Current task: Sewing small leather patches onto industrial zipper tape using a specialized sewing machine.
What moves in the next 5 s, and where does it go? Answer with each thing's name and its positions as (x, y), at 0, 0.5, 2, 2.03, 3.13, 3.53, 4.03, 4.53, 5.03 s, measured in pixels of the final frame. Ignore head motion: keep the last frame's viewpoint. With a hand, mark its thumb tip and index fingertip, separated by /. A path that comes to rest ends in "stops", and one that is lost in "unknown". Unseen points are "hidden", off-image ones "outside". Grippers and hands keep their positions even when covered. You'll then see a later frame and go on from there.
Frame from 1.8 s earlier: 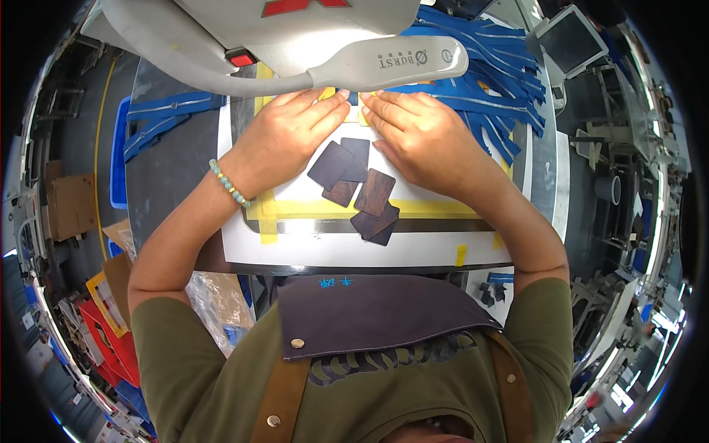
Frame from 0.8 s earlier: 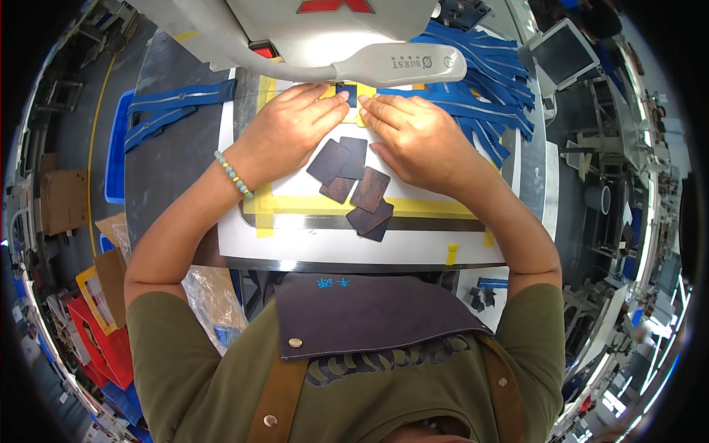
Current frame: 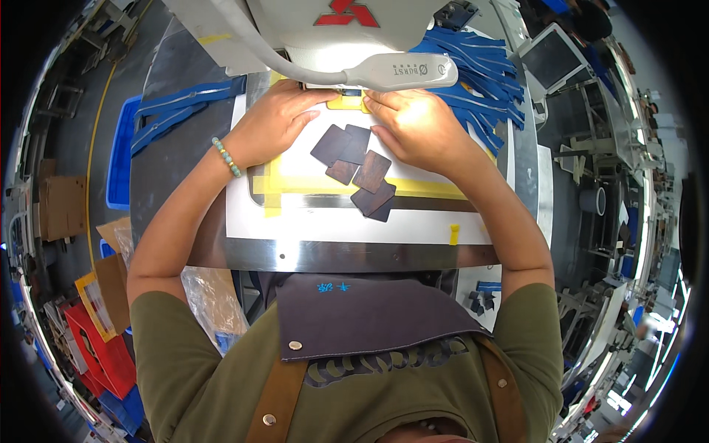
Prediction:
blue zipper tape: (427, 92) (423, 92) (360, 192) (351, 199) (185, 97) stops
navy leather patch: (331, 145) (331, 145) (331, 145) (331, 145) (333, 169) (332, 155) (358, 164) (331, 128) (359, 106)
left hand: (314, 113)/(334, 96) (309, 117)/(331, 94) (344, 143)/(347, 120) (333, 144)/(330, 125) (179, 103)/(185, 85) (383, 391)/(378, 391) (355, 170)/(356, 142) (313, 142)/(311, 135) (324, 126)/(347, 108)
right hand: (377, 128)/(368, 101) (390, 106)/(383, 79) (359, 210)/(357, 205) (360, 219)/(358, 214) (360, 181)/(344, 170) (366, 163)/(350, 152) (370, 159)/(355, 147) (379, 143)/(396, 143) (366, 131)/(376, 117)

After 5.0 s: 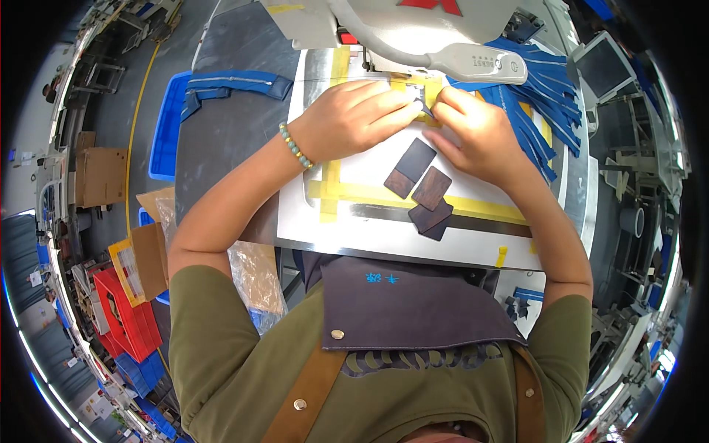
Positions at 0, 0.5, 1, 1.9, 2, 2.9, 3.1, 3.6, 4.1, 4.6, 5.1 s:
bunch of blue zipper tapes: (523, 124) (523, 124) (523, 124) (523, 124) (523, 124) (523, 124) (523, 124) (516, 143) (521, 140) (532, 129) (515, 120)
navy leather patch: (424, 109) (404, 89) (413, 97) hidden hidden hidden hidden (417, 95) stops
left hand: (386, 125)/(412, 110) (373, 107)/(395, 94) (385, 113)/(400, 103) (394, 110)/(398, 108) (394, 110)/(400, 107) (408, 91)/(393, 98) (410, 91)/(392, 100) (394, 111)/(400, 97) stops
right hand: (429, 134)/(439, 121) (439, 114)/(431, 94) (439, 117)/(438, 110) (427, 124)/(425, 111) (425, 125)/(420, 105) (415, 134)/(413, 105) (412, 137)/(413, 106) (501, 73)/(499, 62) (506, 97)/(515, 97) (579, 114)/(575, 98) (516, 142)/(516, 109)

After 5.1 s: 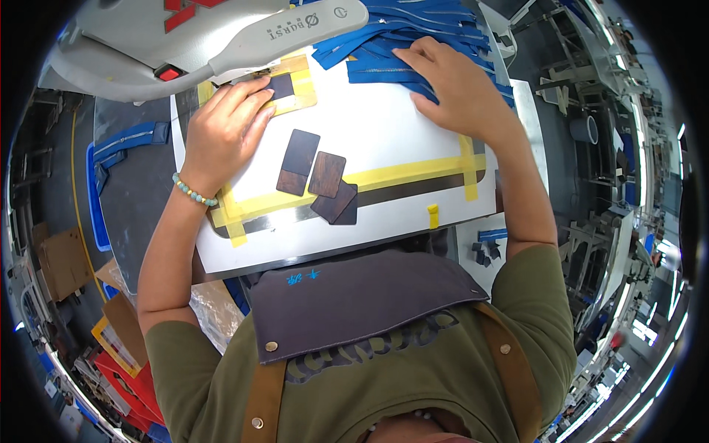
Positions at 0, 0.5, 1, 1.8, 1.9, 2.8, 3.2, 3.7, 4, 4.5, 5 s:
blue zipper tape: hidden hidden hidden hidden hidden (373, 56) (372, 77) (364, 72) stops
bunch of blue zipper tapes: (415, 69) (481, 44) outside hidden hidden hidden hidden hidden hidden hidden hidden
navy leather patch: (280, 86) (282, 86) (281, 88) (283, 86) (281, 86) (278, 89) (274, 86) (268, 82) stops
left hand: (268, 110)/(268, 95) (269, 112)/(269, 94) (269, 116)/(269, 95) (269, 114)/(270, 94) (269, 114)/(270, 95) (264, 113)/(264, 98) (275, 118)/(276, 96) (281, 122)/(281, 96) stops
right hand: (415, 91)/(405, 57) (509, 21)/(479, 3) unknown

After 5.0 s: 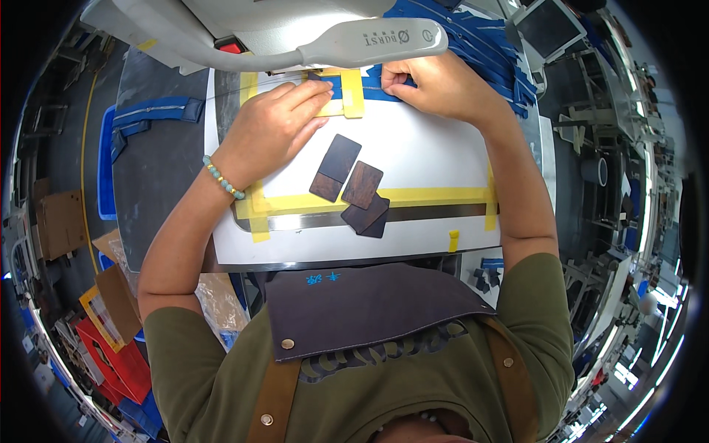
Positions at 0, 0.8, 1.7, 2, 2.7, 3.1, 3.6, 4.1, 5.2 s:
blue zipper tape: (410, 85) (455, 96) (468, 97) (338, 91) (460, 97) (469, 98) (465, 97) (464, 97) (465, 89)
navy leather patch: (316, 78) (317, 88) (330, 93) (330, 91) (330, 92) (332, 93) (332, 94) (333, 92) (330, 88)
left hand: (322, 123)/(326, 98) (307, 121)/(314, 94) (304, 125)/(321, 98) (314, 122)/(327, 97) (304, 122)/(320, 98) (300, 123)/(322, 102) (309, 120)/(326, 102) (302, 123)/(319, 104) (294, 118)/(319, 96)
right hand: (396, 87)/(400, 88) (358, 109)/(338, 101) (369, 108)/(350, 99) (383, 99)/(360, 89) (371, 110)/(353, 102) (373, 109)/(357, 102) (367, 113)/(347, 101) (372, 112)/(350, 100) (387, 108)/(362, 95)

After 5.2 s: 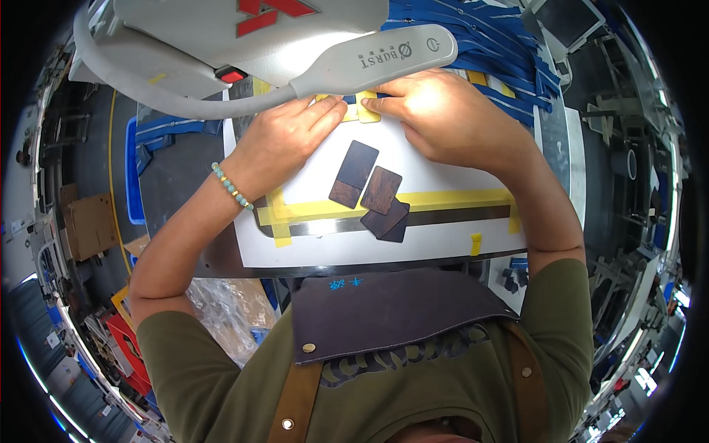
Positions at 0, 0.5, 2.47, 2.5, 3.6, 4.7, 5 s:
blue zipper tape: (485, 94) (489, 95) (383, 184) (387, 172) (382, 125) (379, 116) (390, 113)
navy leather patch: (348, 100) (346, 98) (334, 148) (336, 140) (314, 126) (326, 120) (332, 133)
left hand: (315, 130)/(338, 108) (318, 132)/(335, 111) (338, 170)/(335, 137) (340, 172)/(338, 141) (305, 147)/(311, 119) (324, 163)/(324, 117) (316, 152)/(319, 142)
right hand: (407, 118)/(381, 106) (406, 119)/(379, 106) (370, 233)/(373, 218) (374, 221)/(377, 209) (397, 154)/(363, 148) (399, 142)/(370, 134) (390, 138)/(370, 120)

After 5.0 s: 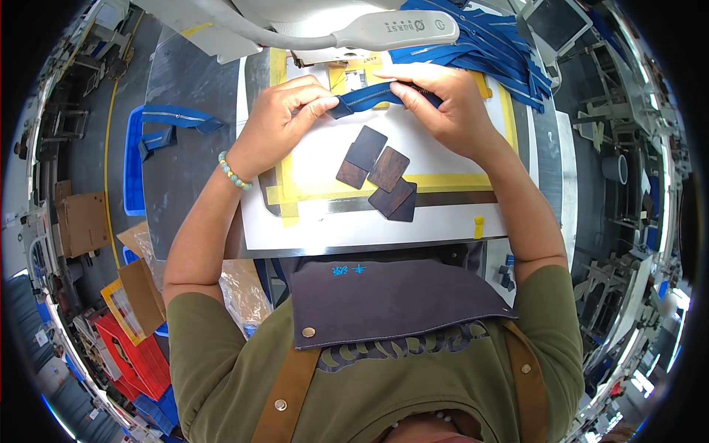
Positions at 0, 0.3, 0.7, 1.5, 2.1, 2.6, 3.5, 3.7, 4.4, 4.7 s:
blue zipper tape: (393, 92) (389, 92) (292, 205) (201, 101) stops
navy leather patch: (339, 107) (331, 109) (303, 97) (258, 80) stops
brown leather patch: (388, 169) (388, 169) (388, 169) (383, 178) (445, 117) (439, 85) (335, 87) (341, 71) (346, 73) (351, 74)
navy leather patch: (366, 148) (366, 148) (366, 148) (366, 148) (360, 140) (389, 132) (386, 146) stops
dark brown leather patch: (390, 197) (390, 197) (390, 197) (390, 197) (395, 182) (405, 168) (402, 180) stops
dark navy leather patch: (405, 212) (405, 212) (405, 212) (405, 212) (408, 192) (415, 176) (417, 169) stops
left hand: (331, 106)/(332, 101) (326, 97)/(320, 104) (301, 113)/(290, 117) (106, 136)/(105, 135) (380, 223)/(411, 205) (391, 190)/(416, 167) (318, 111)/(342, 94) (325, 102)/(344, 81) (327, 96)/(342, 81) (337, 99)/(353, 83)
right hand: (398, 96)/(381, 80) (392, 91)/(382, 77) (391, 267)/(365, 256) (410, 174)/(390, 168) (461, 131)/(458, 114) (461, 96)/(453, 77) (388, 109)/(408, 99) (386, 99)/(386, 86) (382, 99)/(375, 81) (396, 93)/(388, 78)

